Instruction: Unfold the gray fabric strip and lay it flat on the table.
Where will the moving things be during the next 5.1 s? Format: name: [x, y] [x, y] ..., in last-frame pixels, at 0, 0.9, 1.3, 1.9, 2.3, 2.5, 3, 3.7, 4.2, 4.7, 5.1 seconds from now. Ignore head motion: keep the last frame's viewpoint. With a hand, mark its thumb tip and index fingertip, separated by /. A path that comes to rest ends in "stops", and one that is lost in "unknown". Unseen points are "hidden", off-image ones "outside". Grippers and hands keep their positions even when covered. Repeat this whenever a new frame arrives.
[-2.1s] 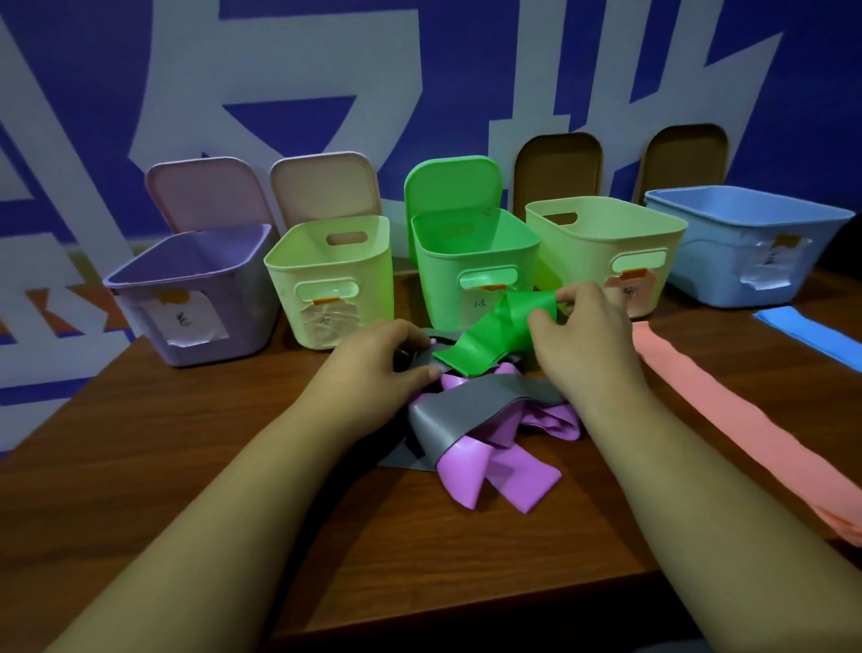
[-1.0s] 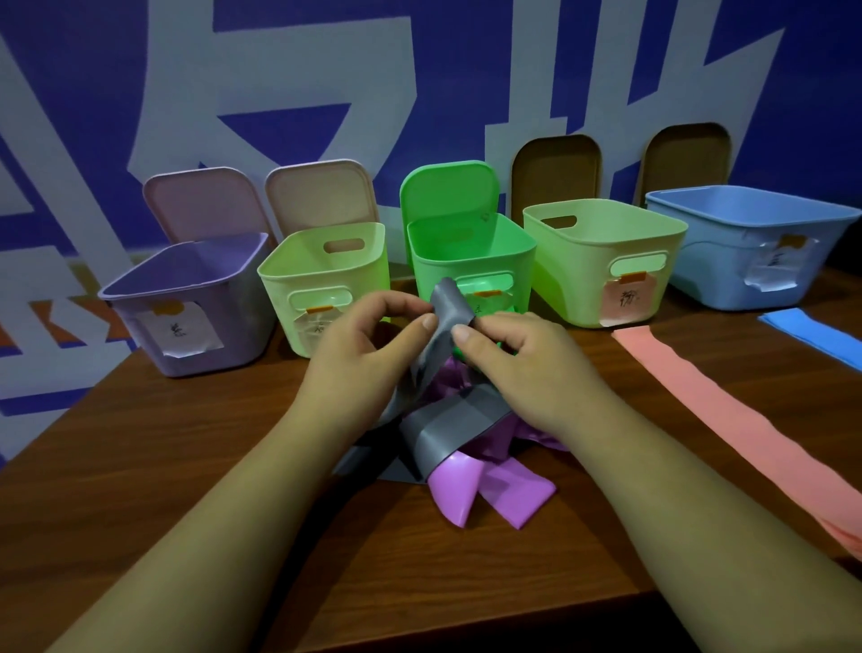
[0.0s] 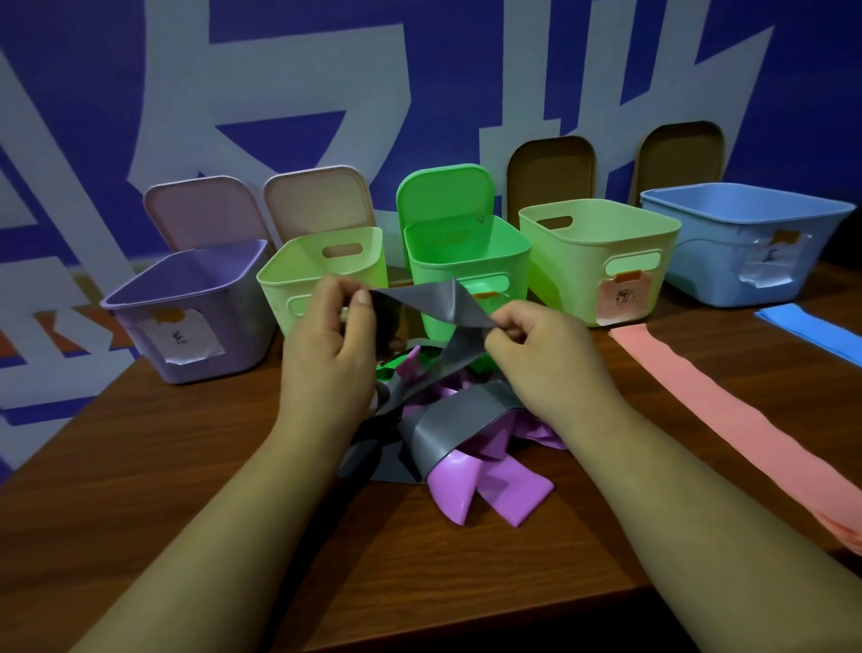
gray fabric strip: [444, 307] [436, 318] [297, 160] [155, 191] [198, 366] [239, 432] [276, 471] [290, 467] [293, 476] [300, 487] [300, 487]
gray fabric strip: [381, 460] [381, 460] [381, 460] [381, 460] [381, 460] [381, 460] [381, 460] [355, 436] [320, 415] [304, 305] [296, 292]
left hand: [363, 296]/[375, 308] [419, 258]/[428, 246] [299, 54]/[329, 31] [225, 52]/[224, 32] [259, 402]/[281, 389] [262, 459]/[277, 459] [281, 479]/[261, 515] [294, 362]/[300, 360] [292, 372]/[293, 376] [300, 338]/[295, 325] [318, 328]/[336, 287]
right hand: [492, 333]/[483, 340] [467, 328]/[461, 333] [431, 258]/[421, 259] [278, 51]/[285, 85] [287, 188]/[283, 197] [298, 284]/[308, 282] [308, 351]/[333, 356] [333, 398]/[334, 384] [337, 363]/[353, 365] [355, 258]/[357, 266] [349, 259]/[354, 271]

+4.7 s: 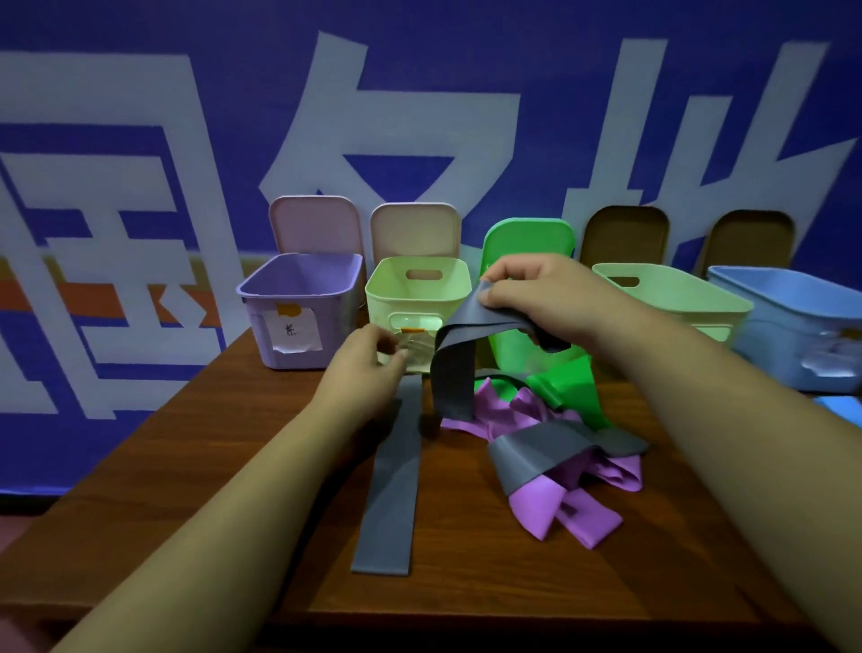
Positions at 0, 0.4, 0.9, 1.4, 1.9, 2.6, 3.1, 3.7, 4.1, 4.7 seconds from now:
gray fabric strip: [465, 330] [472, 320] [465, 338] [487, 333] [487, 332] [471, 303] [431, 310] [434, 314] [453, 314] [444, 325]
left hand: [405, 349]/[399, 336] [443, 346]/[463, 314] [420, 377]/[436, 340] [485, 294]/[490, 290] [481, 268]/[490, 277] [461, 353]/[466, 346] [426, 434]/[404, 421] [415, 407]/[400, 372] [412, 440]/[411, 426] [440, 436]/[444, 399]
right hand: [484, 294]/[482, 300] [487, 296]/[488, 306] [506, 305]/[492, 286] [487, 254]/[489, 240] [516, 222]/[508, 225] [488, 156]/[476, 159] [454, 163]/[443, 168] [461, 163]/[448, 168] [471, 165]/[459, 167] [464, 171]/[452, 175]

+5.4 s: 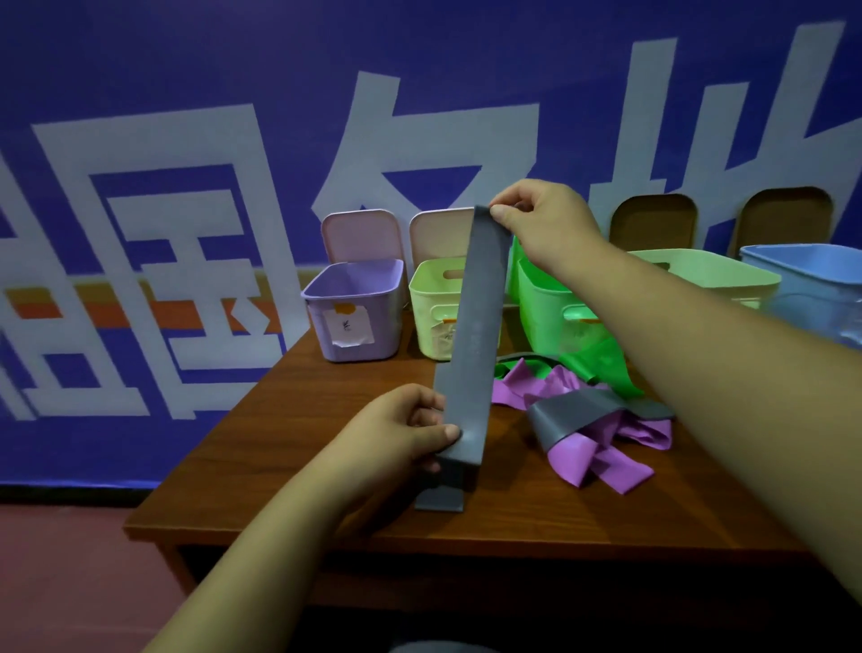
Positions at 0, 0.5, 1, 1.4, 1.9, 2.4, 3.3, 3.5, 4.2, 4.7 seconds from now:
gray fabric strip: [475, 339] [443, 416] [440, 429] [440, 434] [455, 451] stops
gray fabric strip: [525, 357] [525, 357] [525, 357] [525, 357] [525, 357] [537, 357] [544, 354] [545, 342] [531, 325] [550, 336]
left hand: [456, 432]/[451, 408] [446, 479]/[431, 444] [442, 475]/[436, 444] [442, 483]/[433, 449] [492, 379]/[487, 386] [520, 350]/[520, 347] [517, 344]/[523, 348] [529, 333]/[533, 337] [522, 324]/[521, 314] [538, 329]/[548, 323]
right hand: [497, 206]/[491, 210] [455, 320]/[455, 326] [444, 344]/[450, 350] [442, 352]/[448, 354] [503, 322]/[506, 332] [554, 359]/[557, 349] [567, 346]/[566, 347] [555, 347]/[553, 342] [555, 337]/[548, 337] [557, 340]/[548, 335]

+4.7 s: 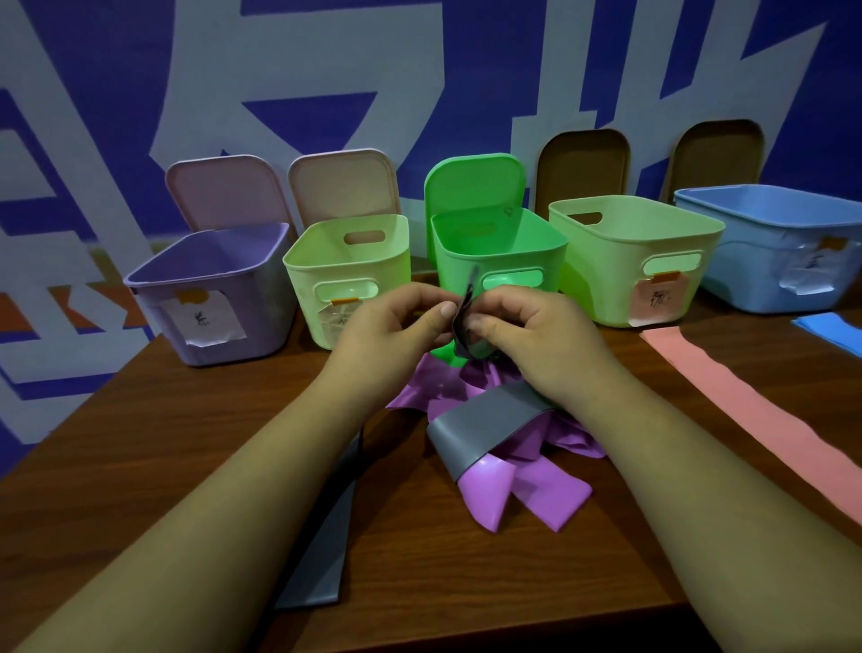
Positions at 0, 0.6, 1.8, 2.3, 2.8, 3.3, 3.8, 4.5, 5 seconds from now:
gray fabric strip: [465, 316] [469, 299] [489, 272] [468, 281] [445, 334] [418, 248] [360, 203] [318, 329] [326, 439]
left hand: [448, 309]/[459, 301] [450, 321]/[463, 287] [403, 266]/[429, 252] [461, 281]/[459, 239] [463, 270]/[471, 264] [408, 107]/[421, 98] [320, 7]/outside [313, 417]/[328, 406] [294, 519]/[297, 474]
right hand: [473, 321]/[462, 317] [466, 330]/[464, 330] [540, 256]/[537, 259] [530, 272]/[528, 278] [507, 289]/[505, 295] [474, 163]/[456, 167] [371, 4]/[366, 29] [351, 128]/[339, 133] [348, 308]/[366, 316]

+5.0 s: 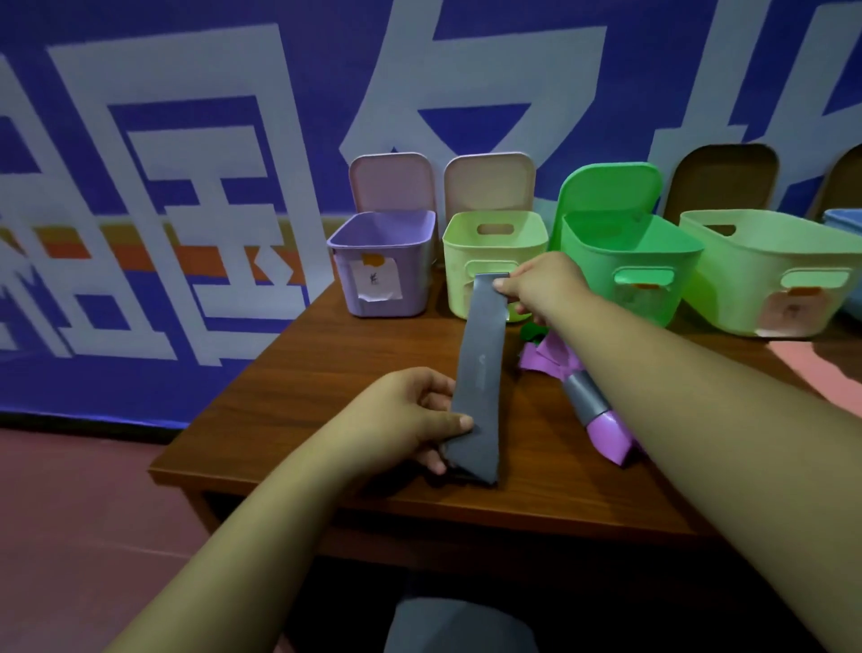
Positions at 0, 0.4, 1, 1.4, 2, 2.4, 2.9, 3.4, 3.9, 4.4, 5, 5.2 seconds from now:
gray fabric strip: [481, 377] [481, 387] [479, 398] stops
gray fabric strip: [585, 396] [585, 396] [585, 396] [585, 396] [614, 371] [620, 307] [622, 315] [620, 315] [620, 316] [609, 319] [623, 270] [615, 258]
left hand: [467, 421]/[463, 395] [471, 429]/[461, 390] [470, 413]/[459, 389] [518, 346]/[517, 351] [605, 358]/[618, 337] [645, 278]/[668, 254] [619, 313]/[629, 298] [608, 301]/[633, 287] [610, 305]/[628, 277] [606, 307]/[615, 273] [611, 241]/[621, 229] [593, 229]/[601, 222]
right hand: [495, 283]/[507, 292] [487, 305]/[506, 313] [501, 318]/[511, 327] [541, 295]/[540, 310] [639, 321]/[633, 334] [654, 313]/[643, 301] [660, 305]/[660, 294] [647, 314]/[653, 300] [640, 324]/[655, 305] [630, 330]/[643, 306] [673, 316]/[663, 315] [679, 308]/[673, 302]

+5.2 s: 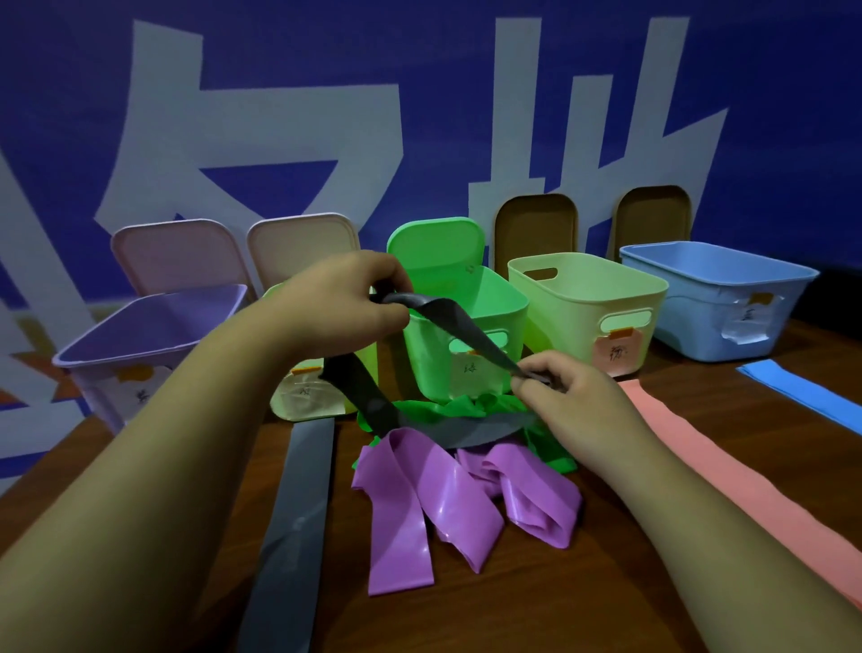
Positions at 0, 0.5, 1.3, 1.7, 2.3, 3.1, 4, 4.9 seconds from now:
gray fabric strip: [451, 320] [453, 408] [471, 392] [460, 365] [459, 254] [364, 303] [276, 521] [289, 564]
left hand: [405, 305]/[414, 294] [465, 354]/[494, 325] [495, 332]/[513, 328] [499, 286]/[504, 283] [420, 73]/[427, 74] [360, 269]/[370, 264] [257, 640]/[239, 572] outside/[251, 584]
right hand: [516, 379]/[509, 374] [531, 379]/[515, 333] [524, 360]/[526, 343] [511, 364]/[515, 338] [486, 280]/[473, 270] [369, 110]/[362, 119] [324, 368]/[322, 373] [317, 413]/[334, 419]

